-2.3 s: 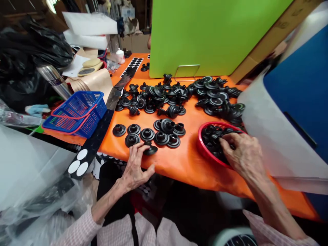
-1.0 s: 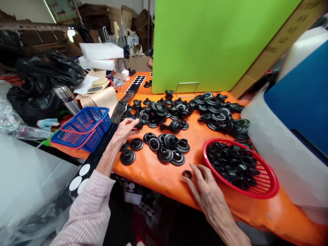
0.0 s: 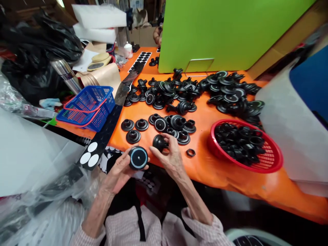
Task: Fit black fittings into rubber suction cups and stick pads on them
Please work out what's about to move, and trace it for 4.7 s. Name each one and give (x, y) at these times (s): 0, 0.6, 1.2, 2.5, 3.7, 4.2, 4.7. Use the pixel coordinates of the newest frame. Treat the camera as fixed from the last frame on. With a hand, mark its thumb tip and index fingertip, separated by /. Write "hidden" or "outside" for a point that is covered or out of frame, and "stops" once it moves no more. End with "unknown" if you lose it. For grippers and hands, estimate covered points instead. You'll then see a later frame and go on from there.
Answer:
black rubber suction cup: (138, 158) (147, 159) (157, 157) (156, 142) (153, 135) (147, 122) (147, 122)
black rubber suction cup: (160, 143) (152, 134) stops
small black ring fitting: (191, 153) (186, 151) (167, 163) (160, 149) hidden hidden hidden
left hand: (131, 154)/(137, 145) (147, 151)/(146, 153) (159, 157)/(159, 153) (158, 147)/(156, 140) (156, 138)/(153, 129) (155, 102)/(151, 95) (151, 100)/(158, 100)
right hand: (147, 145)/(156, 134) (186, 154)/(182, 149) (166, 167)/(166, 157) (161, 150)/(163, 140) (162, 145)/(165, 133) (228, 142)/(226, 143) (229, 146)/(225, 146)

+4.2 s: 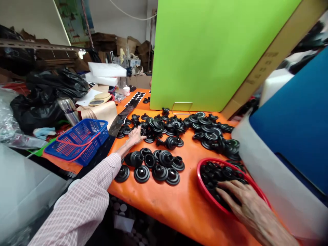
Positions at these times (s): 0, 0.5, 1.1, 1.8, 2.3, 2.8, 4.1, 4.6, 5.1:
black rubber suction cup: hidden (146, 140) (147, 189) (152, 206) (150, 208) (153, 206) (139, 144) (137, 145) (134, 146)
small black ring fitting: hidden hidden (202, 204) (179, 205) (180, 202) (163, 213) hidden hidden hidden
left hand: (147, 136)/(144, 129) (142, 138)/(148, 138) (144, 181)/(149, 184) (153, 201)/(157, 201) (152, 205)/(156, 204) (156, 208)/(159, 201) (141, 135)/(139, 142) (155, 137)/(152, 133) (147, 124)/(147, 126)
right hand: (218, 185)/(217, 186) (217, 192)/(214, 191) (203, 202)/(200, 198) (179, 209)/(178, 210) (188, 204)/(180, 196) (161, 220)/(159, 206) (163, 199)/(161, 193) (209, 186)/(200, 180) (219, 178)/(214, 169)

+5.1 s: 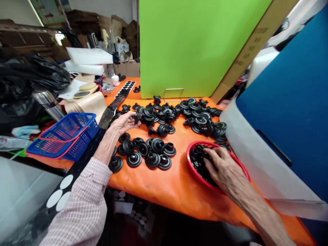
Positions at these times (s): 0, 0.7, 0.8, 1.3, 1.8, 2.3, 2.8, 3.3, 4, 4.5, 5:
black rubber suction cup: (134, 120) (149, 184) (150, 185) (152, 184) (150, 182) (127, 155) (109, 134) stops
black rubber suction cup: hidden (153, 132) (153, 132) (153, 132) (153, 132) (153, 132) (151, 127) (147, 173) (148, 182) (153, 185) (149, 155)
small black ring fitting: hidden (164, 189) (160, 192) (155, 195) hidden hidden hidden hidden hidden hidden hidden
small black ring fitting: hidden hidden hidden hidden hidden hidden hidden (175, 177) (158, 190) (155, 196) hidden
left hand: (135, 113)/(136, 116) (148, 185)/(149, 178) (150, 187)/(150, 178) (154, 190)/(153, 176) (153, 190)/(153, 176) (129, 127)/(125, 121) (153, 127)/(151, 128) (145, 167)/(149, 167) (152, 186)/(152, 178) (155, 192)/(155, 180) (152, 161)/(149, 151)
right hand: (204, 159)/(200, 151) (163, 191)/(162, 181) (159, 195)/(159, 184) (158, 198)/(158, 181) (154, 189)/(153, 182) (202, 164)/(197, 160) (198, 164)/(195, 162) (180, 176)/(180, 182) (157, 194)/(156, 184) (159, 194)/(160, 180) (161, 172)/(160, 161)

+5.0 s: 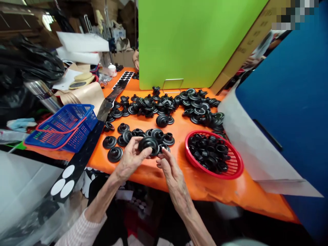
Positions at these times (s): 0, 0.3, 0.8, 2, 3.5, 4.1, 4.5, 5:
black rubber suction cup: (148, 146) (136, 124) (137, 126) (137, 126) (137, 126) (137, 126) (137, 126) hidden
black rubber suction cup: (162, 120) (162, 120) (161, 119) (131, 156) (145, 173) (149, 178) (149, 182) (138, 123)
black rubber suction cup: hidden hidden hidden (156, 124) (149, 122) stops
small black ring fitting: hidden hidden hidden hidden (161, 174) (154, 186) hidden hidden
left hand: (152, 150)/(148, 142) (142, 120)/(138, 118) (167, 123)/(168, 116) (126, 144)/(136, 145) (149, 178)/(144, 164) (153, 184)/(150, 169) (151, 186)/(150, 175) (143, 124)/(142, 121)
right hand: (160, 161)/(159, 151) (191, 150)/(187, 148) (189, 141)/(183, 139) (148, 125)/(158, 117) (160, 177)/(158, 168) (158, 187)/(160, 171) (153, 186)/(151, 181) (201, 148)/(196, 147)

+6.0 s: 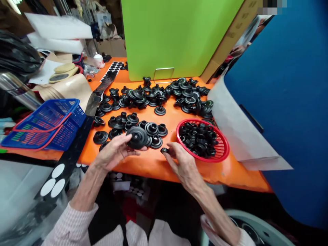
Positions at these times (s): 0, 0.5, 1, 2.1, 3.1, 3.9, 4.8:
black rubber suction cup: (137, 138) (136, 166) (140, 165) (144, 162) hidden (129, 121) (129, 121)
black rubber suction cup: (160, 111) (160, 111) (160, 111) (160, 111) (162, 112) (136, 152) (140, 161)
small black ring fitting: (165, 150) (157, 160) (149, 170) (145, 169) hidden hidden hidden
left hand: (134, 134)/(140, 134) (137, 164)/(142, 162) (143, 166)/(146, 161) (147, 171)/(145, 157) (164, 108)/(161, 106) (144, 148)/(138, 143) (140, 162)/(143, 156)
right hand: (168, 152)/(166, 151) (155, 164)/(151, 157) (147, 173)/(146, 164) (147, 167)/(147, 162) (162, 164)/(158, 160) (182, 130)/(181, 128) (162, 158)/(158, 152)

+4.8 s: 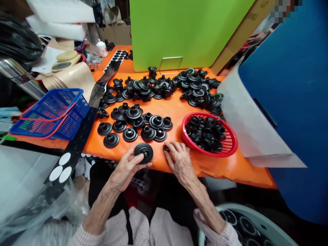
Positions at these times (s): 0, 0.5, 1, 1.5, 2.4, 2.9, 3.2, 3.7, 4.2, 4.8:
black rubber suction cup: (102, 113) (102, 113) (102, 113) (102, 113) (102, 113) (102, 113) (102, 113) (102, 113) (105, 109) (110, 102)
black rubber suction cup: (143, 153) (148, 154) (152, 155) (152, 140) (148, 134) (145, 134) (145, 137) (143, 125) (148, 119) (150, 118)
small black ring fitting: (167, 148) (158, 159) (154, 162) (152, 147) (150, 140) (145, 140) (145, 144) hidden hidden hidden
left hand: (145, 154)/(147, 148) (152, 157)/(151, 147) (156, 163)/(154, 150) (149, 146)/(147, 135) (149, 136)/(146, 129) (144, 137)/(144, 130) (143, 141)/(144, 133) (145, 126)/(145, 120) (115, 96)/(112, 93) (111, 100)/(114, 99)
right hand: (166, 151)/(162, 144) (155, 163)/(154, 154) (156, 160)/(155, 154) (149, 149)/(150, 140) (151, 143)/(154, 133) (146, 141)/(152, 130) (144, 145)/(149, 134) (147, 127)/(150, 121) (154, 116)/(148, 120) (200, 123)/(200, 122)

